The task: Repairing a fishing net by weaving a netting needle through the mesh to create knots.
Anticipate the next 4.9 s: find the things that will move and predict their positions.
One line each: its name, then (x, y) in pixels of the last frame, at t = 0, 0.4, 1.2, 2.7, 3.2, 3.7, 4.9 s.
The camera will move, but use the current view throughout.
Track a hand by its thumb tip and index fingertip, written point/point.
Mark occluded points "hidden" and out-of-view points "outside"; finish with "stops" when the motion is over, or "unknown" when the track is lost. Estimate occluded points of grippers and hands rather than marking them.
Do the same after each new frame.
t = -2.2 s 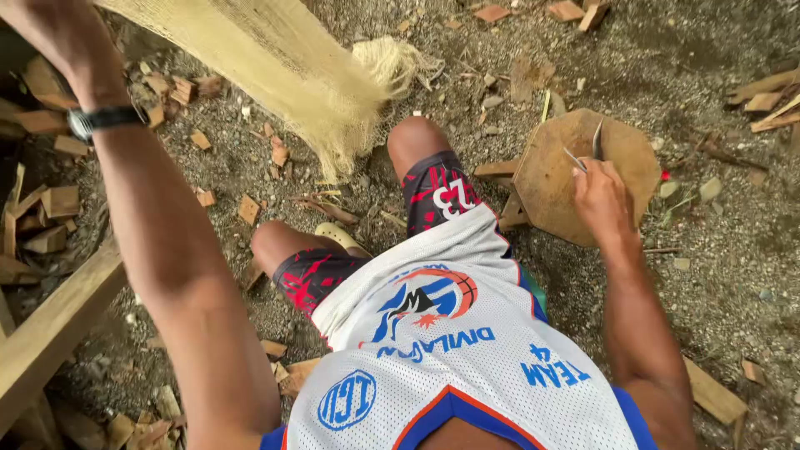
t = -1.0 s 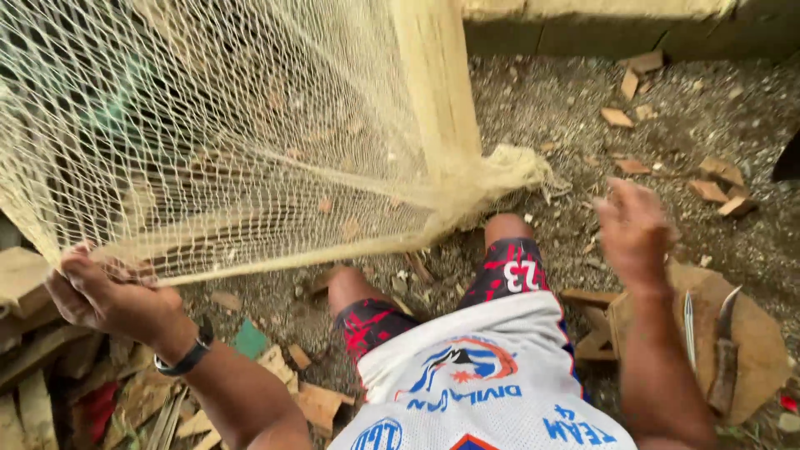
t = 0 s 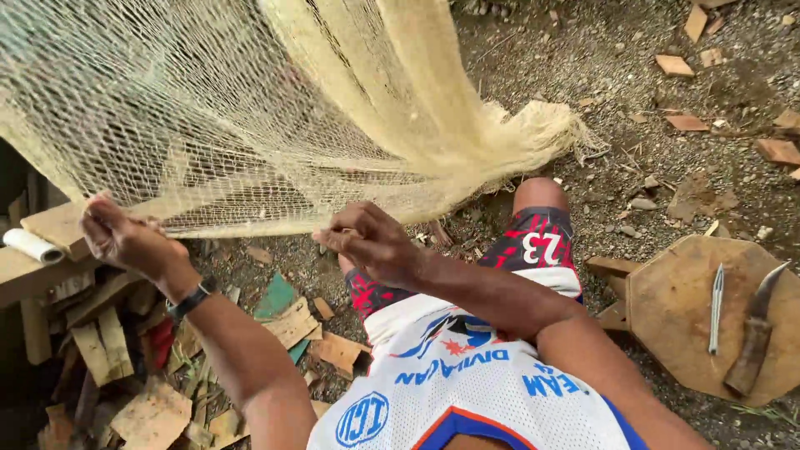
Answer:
cream fishing net: (312, 119) (326, 137) (319, 135) (349, 127) (408, 105) (375, 113) (361, 113)
left hand: (97, 203)/(112, 204) (154, 204)/(145, 208) (139, 245)/(129, 223) (240, 158)/(255, 157) (312, 106)/(299, 100) (444, 132)/(443, 132) (297, 145)/(302, 145)
right hand: (335, 242)/(318, 236) (285, 300)/(271, 301) (240, 331)/(237, 327) (456, 129)/(459, 127) (515, 149)/(524, 144) (535, 141)/(540, 137) (738, 243)/(756, 240)

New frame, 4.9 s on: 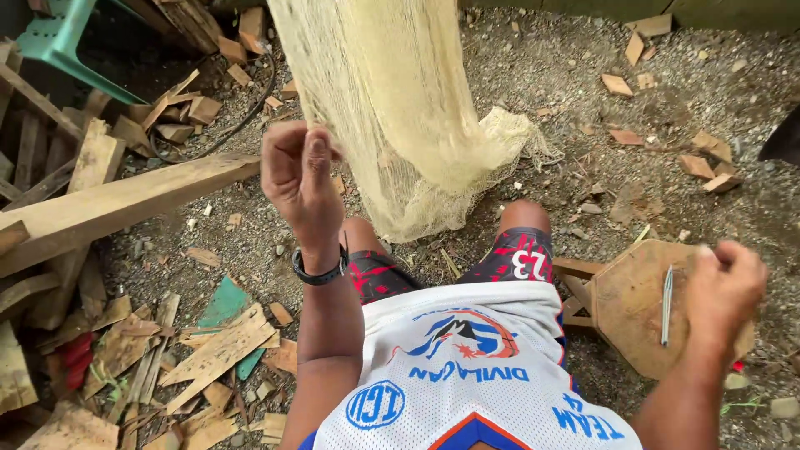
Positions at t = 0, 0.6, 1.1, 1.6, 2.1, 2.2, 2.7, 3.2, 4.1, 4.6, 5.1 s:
cream fishing net: (394, 106) (406, 83) (393, 108) (390, 92) (389, 95) (383, 92) (377, 88) (373, 83) (456, 137) (387, 125) (369, 96)
curved knife with brown handle: (695, 320) (695, 320) (695, 320) (695, 320) (695, 320) (695, 320) (695, 320) (695, 320) (695, 320) (671, 331) (478, 160)
left hand: (317, 138)/(320, 138) (368, 146)/(357, 150) (355, 143)/(324, 92) (333, 124)/(298, 77) (353, 145)/(350, 125) (353, 146)/(340, 119) (356, 133)/(327, 126) (354, 127)/(367, 106) (382, 118)/(395, 93) (331, 112)/(331, 107) (343, 124)/(344, 123)
right hand: (704, 250)/(718, 248) (397, 101)/(395, 63) (439, 138)/(439, 143) (437, 152)/(431, 154) (436, 142)/(427, 145) (440, 142)/(434, 144) (446, 148)/(441, 147) (438, 145)/(433, 146) (783, 287)/(784, 283) (673, 299)/(682, 316) (482, 191)/(473, 166)

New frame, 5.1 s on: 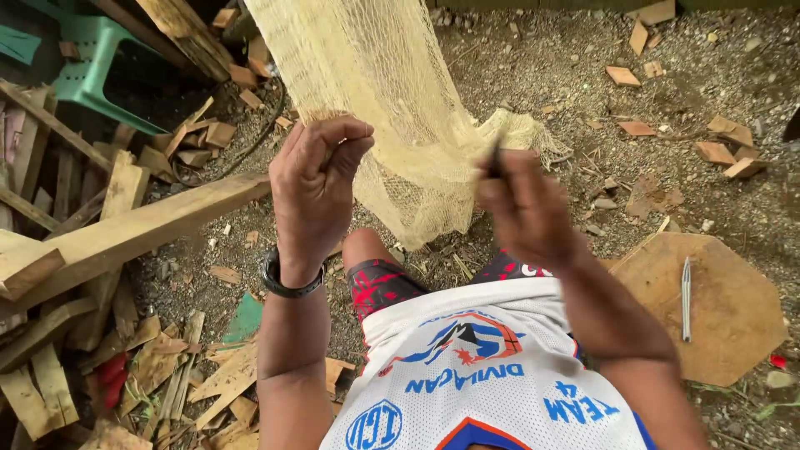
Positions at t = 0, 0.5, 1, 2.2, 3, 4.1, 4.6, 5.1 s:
cream fishing net: (388, 106) (377, 90) (369, 89) (323, 86) (367, 92) (389, 125) (399, 134) (408, 142)
grey netting needle: (686, 299) (686, 299) (686, 299) (686, 299) (686, 299) (681, 272) (693, 271) (689, 285)
curved knife with brown handle: (495, 160) (404, 150) (389, 159) (383, 192) (739, 301) (721, 313) stops
left hand: (365, 134)/(366, 133) (368, 144)/(369, 140) (373, 150)/(375, 145) (371, 158)/(376, 148) (244, 104)/(236, 95) (243, 117)/(237, 123) unknown
right hand: (501, 189)/(490, 166) (396, 156)/(394, 168) (391, 147)/(397, 182) (400, 158)/(386, 197) (743, 238)/(739, 262) (646, 286)/(652, 286) (688, 288)/(698, 280) (693, 303)/(695, 304)

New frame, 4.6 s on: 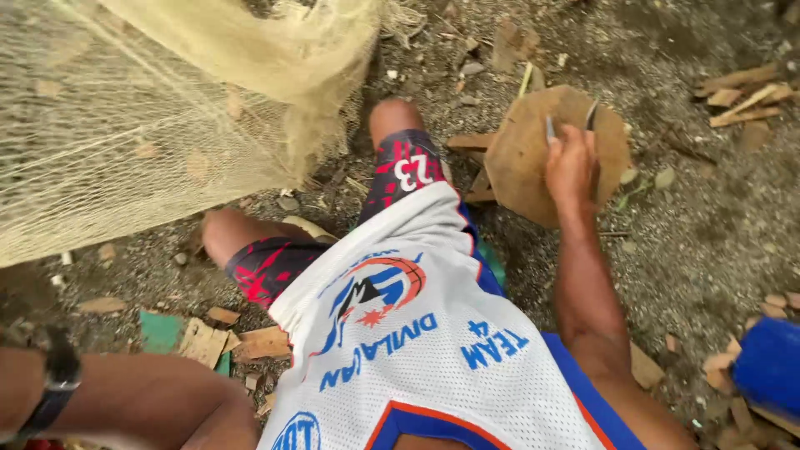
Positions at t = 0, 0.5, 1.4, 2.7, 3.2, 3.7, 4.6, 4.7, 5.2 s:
cream fishing net: (117, 116) (150, 116) outside outside outside outside outside outside outside
grey netting needle: (551, 135) (544, 152) outside outside hidden hidden hidden outside outside
right hand: (554, 143)/(561, 131) (561, 155)/(563, 154) outside outside outside outside outside outside outside

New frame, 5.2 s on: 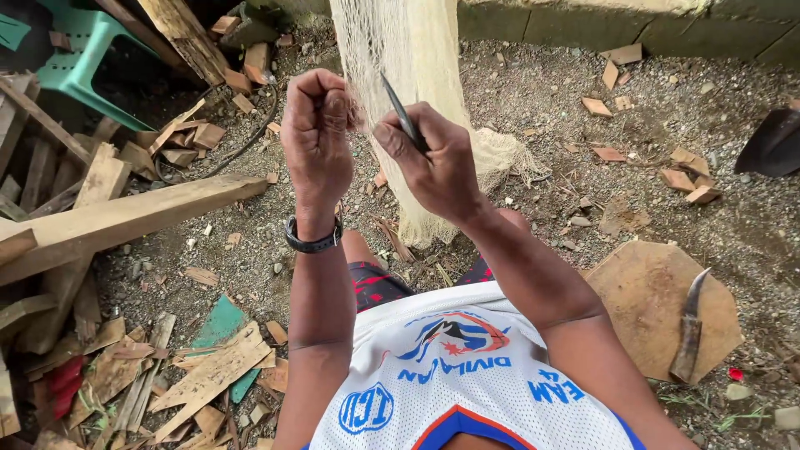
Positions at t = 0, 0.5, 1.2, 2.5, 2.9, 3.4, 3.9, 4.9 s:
cream fishing net: (419, 94) (423, 102) (424, 100) (416, 117) (415, 117) (410, 119) (399, 127) (384, 58)
grey netting needle: (402, 115) (366, 183) (328, 237) (194, 446) (253, 337) (320, 215) (380, 106) (330, 101)
left hand: (335, 93)/(344, 92) (339, 99)/(341, 93) (353, 118)/(347, 115) (335, 118)/(337, 108) (338, 122)/(337, 112) (324, 124)/(335, 127) (325, 124)/(332, 117) (344, 118)/(338, 118)
right hand: (380, 133)/(384, 134) (362, 194)/(358, 183) (344, 229)/(338, 218) (228, 432)/(202, 408) (235, 445)/(197, 443) (235, 435)/(184, 427) (399, 115)/(402, 96) (361, 113)/(347, 76)

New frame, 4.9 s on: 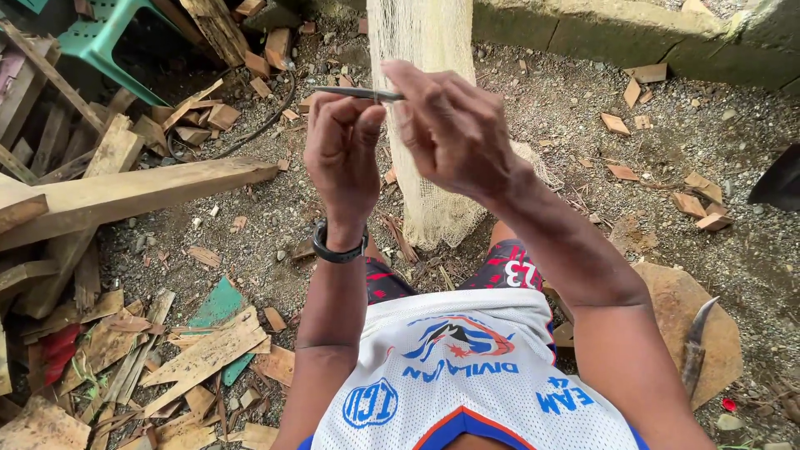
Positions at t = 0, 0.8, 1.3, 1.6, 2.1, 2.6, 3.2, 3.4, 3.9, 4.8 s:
cream fishing net: (425, 56) (437, 137) (431, 88) (453, 97) (468, 93) (463, 105) (448, 98) (445, 101) (437, 116) (432, 81)
grey netting needle: (369, 94) (395, 115) (392, 193) (390, 231) (408, 254) (522, 233) (419, 238) (400, 243) (361, 298) (412, 109)
left hand: (378, 112)/(372, 112) (388, 106)/(379, 103) (387, 105)/(377, 101) (404, 113)/(399, 110) (403, 116)/(406, 112) (395, 115)/(396, 113) (383, 124)/(379, 124) (382, 137)/(380, 135) (375, 160)/(373, 157) (362, 126)/(362, 122)
right hand: (397, 109)/(390, 70) (432, 84)/(416, 80) (428, 137)/(418, 147) (421, 209)/(398, 205) (411, 225)/(405, 235) (499, 242)/(497, 225) (414, 234)/(407, 221) (403, 241)/(395, 227) (374, 288)/(367, 273) (443, 111)/(433, 97)

